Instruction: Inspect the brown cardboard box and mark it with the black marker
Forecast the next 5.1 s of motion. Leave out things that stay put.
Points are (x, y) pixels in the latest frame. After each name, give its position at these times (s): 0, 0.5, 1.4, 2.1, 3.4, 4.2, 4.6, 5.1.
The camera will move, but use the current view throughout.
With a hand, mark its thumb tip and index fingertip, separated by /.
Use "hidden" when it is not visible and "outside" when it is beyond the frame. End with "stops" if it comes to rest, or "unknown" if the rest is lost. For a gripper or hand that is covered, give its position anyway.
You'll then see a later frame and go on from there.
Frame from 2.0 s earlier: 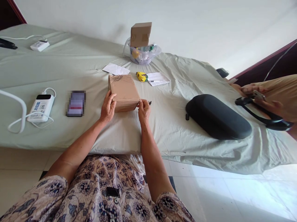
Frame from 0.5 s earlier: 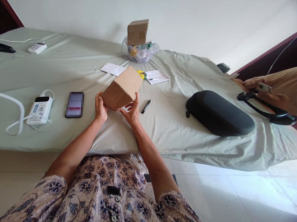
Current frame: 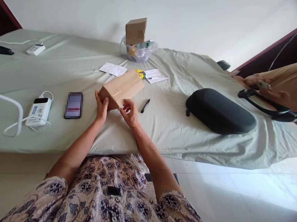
brown cardboard box: (121, 89) (122, 90) (120, 91) (118, 91) (112, 89) (111, 91) (112, 89) (112, 87)
right hand: (117, 109)/(123, 101) (117, 108)/(120, 104) (143, 97)/(141, 103) (134, 102)/(136, 99) (124, 104)/(126, 101) (116, 107)/(124, 98) (114, 103)/(117, 98) (133, 83)/(131, 82)

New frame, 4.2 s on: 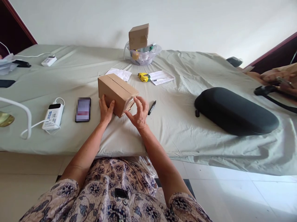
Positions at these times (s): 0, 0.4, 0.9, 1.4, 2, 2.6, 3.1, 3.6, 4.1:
brown cardboard box: (117, 95) (118, 93) (118, 91) (123, 93) (124, 92) (124, 92) (125, 89) stops
left hand: (113, 100)/(104, 94) (115, 102)/(108, 94) (124, 109)/(110, 93) (123, 108)/(112, 93) (118, 106)/(113, 95) (118, 108)/(114, 107) (117, 103)/(113, 95) stops
right hand: (123, 110)/(129, 101) (120, 106)/(123, 101) (138, 86)/(136, 85) (137, 100)/(136, 100) (128, 112)/(131, 110) (125, 111)/(129, 111) (126, 107)/(130, 106) (127, 103)/(132, 103) (128, 103)/(131, 104)

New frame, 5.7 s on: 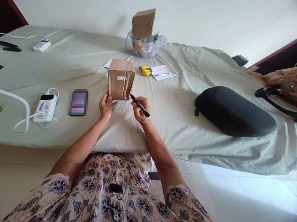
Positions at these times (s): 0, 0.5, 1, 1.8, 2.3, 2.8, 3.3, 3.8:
black marker: (140, 105) (132, 106) (140, 107) (149, 97) (148, 100) stops
black smartphone: (78, 102) (78, 102) (78, 102) (78, 102) (79, 102) (85, 102) (89, 109) (122, 112)
left hand: (112, 94)/(109, 90) (112, 95)/(110, 90) (111, 96)/(110, 92) (97, 96)/(96, 89) (72, 102)/(70, 103) (78, 102)/(79, 101) (84, 112)/(80, 110) (114, 114)/(112, 112)
right hand: (133, 104)/(135, 100) (125, 105)/(124, 103) (132, 105)/(130, 103) (136, 101)/(142, 98) (140, 99)/(143, 96) (144, 97)/(146, 93) (134, 101)/(134, 105) (126, 137)/(123, 133)

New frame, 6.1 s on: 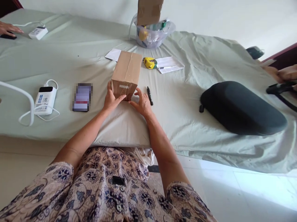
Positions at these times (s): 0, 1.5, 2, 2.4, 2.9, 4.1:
brown cardboard box: (126, 75) (137, 77) (137, 77) (133, 76) (136, 76) (132, 75)
left hand: (127, 96)/(113, 81) (125, 98)/(120, 83) (124, 99)/(120, 85) (130, 102)/(111, 80) (132, 100)/(116, 82) (114, 93)/(101, 70)
right hand: (128, 102)/(134, 89) (135, 97)/(139, 95) (146, 95)/(147, 85) (134, 97)/(134, 90) (132, 99)/(134, 94) (157, 87)/(152, 89)

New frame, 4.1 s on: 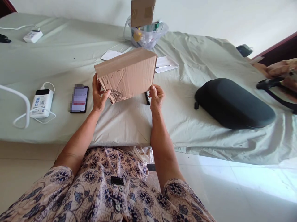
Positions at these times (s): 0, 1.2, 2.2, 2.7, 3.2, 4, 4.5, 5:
brown cardboard box: (127, 75) (128, 63) (127, 67) (126, 70) (122, 82) (124, 84) (119, 81) (123, 81)
left hand: (110, 93)/(96, 71) (115, 90)/(105, 82) (118, 94)/(113, 84) (124, 100)/(121, 93) (105, 86)/(96, 75) (105, 86)/(103, 88) (101, 85)/(98, 84) (117, 97)/(98, 80)
right hand: (152, 86)/(148, 88) (126, 99)/(136, 81) (139, 95)/(142, 77) (139, 95)/(150, 76) (140, 97)/(146, 79) (138, 92)/(145, 78) (129, 100)/(137, 84) (130, 99)/(143, 82)

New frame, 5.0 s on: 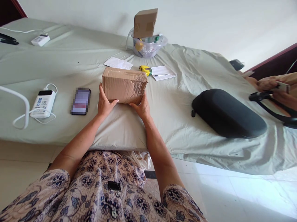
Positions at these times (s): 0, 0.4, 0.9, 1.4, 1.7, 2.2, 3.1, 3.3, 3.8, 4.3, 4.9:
brown cardboard box: (124, 86) (128, 85) (125, 85) (129, 90) (128, 90) (130, 89) (130, 91) (130, 90) (129, 89) (130, 90) (128, 91)
left hand: (118, 101)/(101, 84) (122, 105)/(104, 87) (112, 100)/(103, 88) (115, 96)/(106, 86) (117, 97)/(107, 82) (124, 99)/(119, 95) (114, 95)/(117, 93) (112, 95)/(107, 84) (112, 95)/(109, 86) (112, 95)/(108, 90) (113, 93)/(107, 90)
right hand: (130, 104)/(143, 88) (125, 104)/(149, 90) (135, 101)/(140, 92) (138, 97)/(153, 86) (135, 97)/(147, 85) (130, 97)/(135, 97) (150, 97)/(154, 88) (150, 97)/(154, 88) (149, 97)/(153, 91) (151, 94)/(155, 89) (147, 94)/(148, 99)

